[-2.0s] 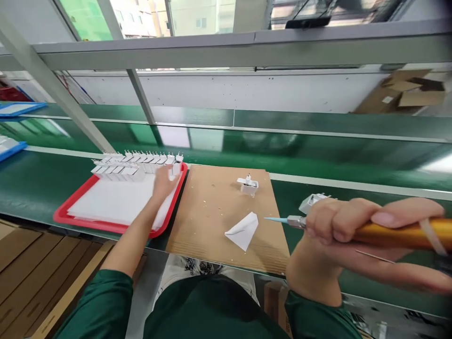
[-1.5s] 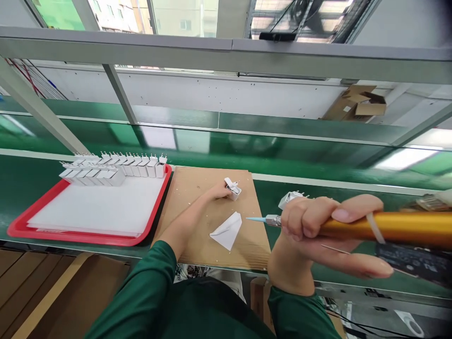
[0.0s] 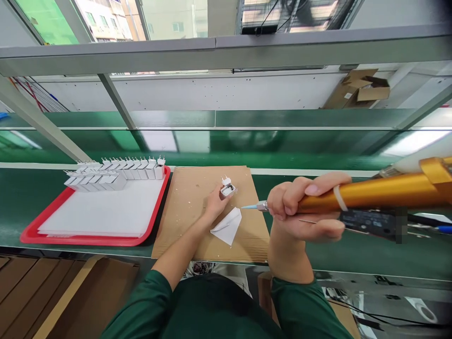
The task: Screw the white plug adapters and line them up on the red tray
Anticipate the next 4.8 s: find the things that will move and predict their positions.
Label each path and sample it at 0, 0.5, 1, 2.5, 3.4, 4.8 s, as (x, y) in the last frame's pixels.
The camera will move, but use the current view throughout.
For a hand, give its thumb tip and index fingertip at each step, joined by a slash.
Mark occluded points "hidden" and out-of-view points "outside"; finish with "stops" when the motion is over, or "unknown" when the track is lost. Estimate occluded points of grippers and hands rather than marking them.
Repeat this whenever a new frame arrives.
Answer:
orange dispenser tool with blue tip: (343, 197) (338, 195) (336, 194) (318, 194) (286, 161) (286, 161)
white plug adapter: (227, 190) (232, 205) (233, 208) (221, 212) (198, 221) (191, 264)
white folded tissue: (227, 227) (227, 227) (227, 227) (227, 227) (227, 227) (220, 265)
left hand: (230, 196)/(227, 187) (231, 217)/(233, 199) (232, 217)/(237, 198) (224, 223)/(224, 204) (213, 233)/(205, 219) (202, 288)/(217, 257)
right hand: (351, 232)/(315, 199) (343, 229)/(317, 201) (339, 227)/(314, 198) (341, 223)/(312, 191) (264, 194)/(269, 185) (221, 273)/(219, 275)

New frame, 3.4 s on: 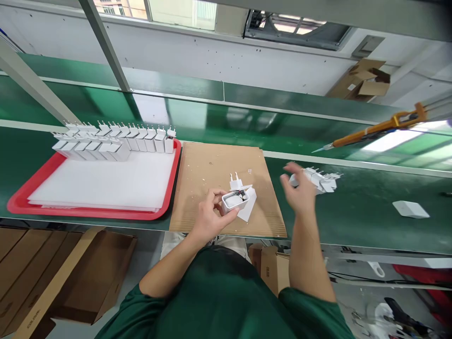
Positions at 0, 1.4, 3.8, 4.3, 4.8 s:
orange dispenser tool with blue tip: (378, 129) (378, 129) (380, 143) (431, 193) hidden
white plug adapter: (234, 198) (240, 244) (226, 201) (236, 204) (265, 198)
white folded tissue: (247, 207) (257, 239) (267, 211) stops
left hand: (237, 210)/(228, 196) (241, 260)/(259, 233) (229, 210)/(229, 197) (238, 210)/(239, 198) (273, 206)/(266, 189)
right hand: (281, 176)/(286, 167) (255, 246)/(252, 247) (352, 153)/(352, 128) (425, 206)/(412, 202) outside/(405, 180)

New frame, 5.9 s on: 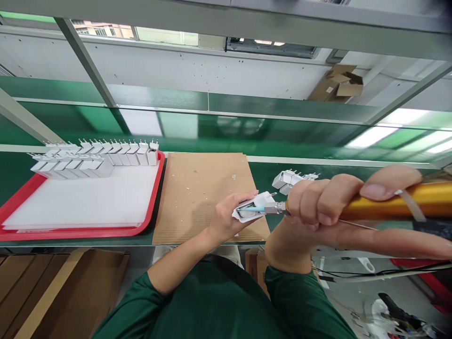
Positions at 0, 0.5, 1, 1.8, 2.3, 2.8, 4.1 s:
orange dispenser tool with blue tip: (381, 203) (382, 205) (381, 205) (380, 206) hidden hidden (350, 178)
white plug adapter: (249, 209) (250, 210) (250, 210) (249, 210) (249, 211) (213, 209) (209, 212)
left hand: (261, 216)/(254, 199) (263, 218)/(256, 200) (263, 218)/(256, 200) (262, 219)/(256, 200) (261, 220)/(254, 200) (219, 217)/(217, 204) (214, 211)/(218, 201)
right hand: (443, 257)/(358, 205) outside/(371, 209) unknown

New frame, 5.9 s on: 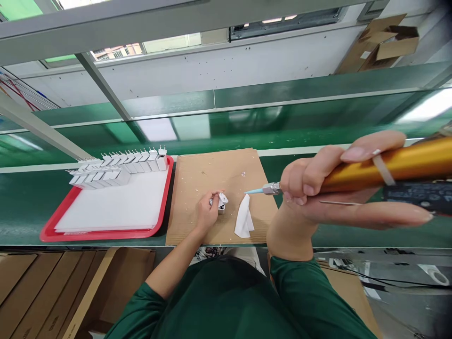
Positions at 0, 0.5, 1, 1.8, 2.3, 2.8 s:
orange dispenser tool with blue tip: (366, 172) (369, 172) (376, 170) (372, 166) (366, 163) (365, 163)
left hand: (217, 194)/(221, 194) (229, 209)/(227, 201) (229, 199)/(221, 191) (226, 199)/(222, 192) (229, 203)/(220, 196) (227, 204)/(218, 194)
right hand: (421, 213)/(353, 160) (425, 217)/(354, 158) (410, 214)/(347, 159) (406, 207)/(343, 156) (394, 195)/(347, 152) (395, 194)/(346, 157)

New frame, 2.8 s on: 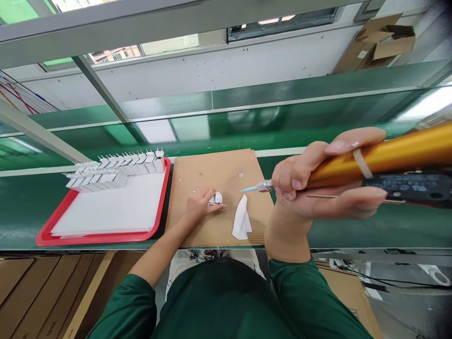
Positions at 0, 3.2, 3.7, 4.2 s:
orange dispenser tool with blue tip: (355, 165) (404, 159) (403, 161) (403, 164)
white plug adapter: (216, 199) hidden (125, 179) (125, 179)
right hand: (384, 196)/(337, 158) (338, 206)/(336, 160) unknown

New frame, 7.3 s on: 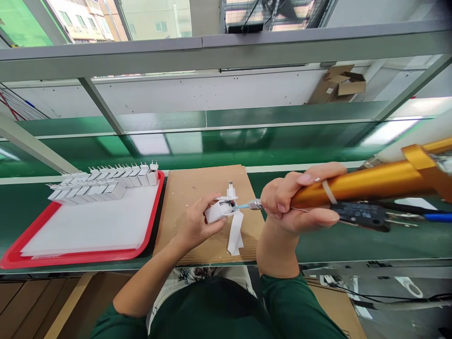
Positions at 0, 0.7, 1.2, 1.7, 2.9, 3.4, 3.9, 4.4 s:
orange dispenser tool with blue tip: (336, 189) (333, 195) (334, 195) (333, 196) (333, 196) (332, 197) (330, 196) (319, 199)
white plug adapter: (220, 209) (240, 211) (244, 213) (245, 213) (243, 213) (243, 214) (242, 212) (208, 217)
left hand: (220, 217)/(220, 197) (244, 223)/(233, 206) (253, 224)/(238, 201) (253, 223)/(238, 200) (250, 221)/(237, 200) (249, 222)/(237, 202) (246, 222)/(238, 203) (209, 226)/(206, 211)
right hand: (337, 219)/(308, 187) (396, 268)/(316, 196) (348, 249)/(315, 196) (355, 240)/(315, 198) (355, 236)/(315, 195) (354, 237)/(314, 195) (373, 248)/(313, 199) (412, 265)/(317, 204)

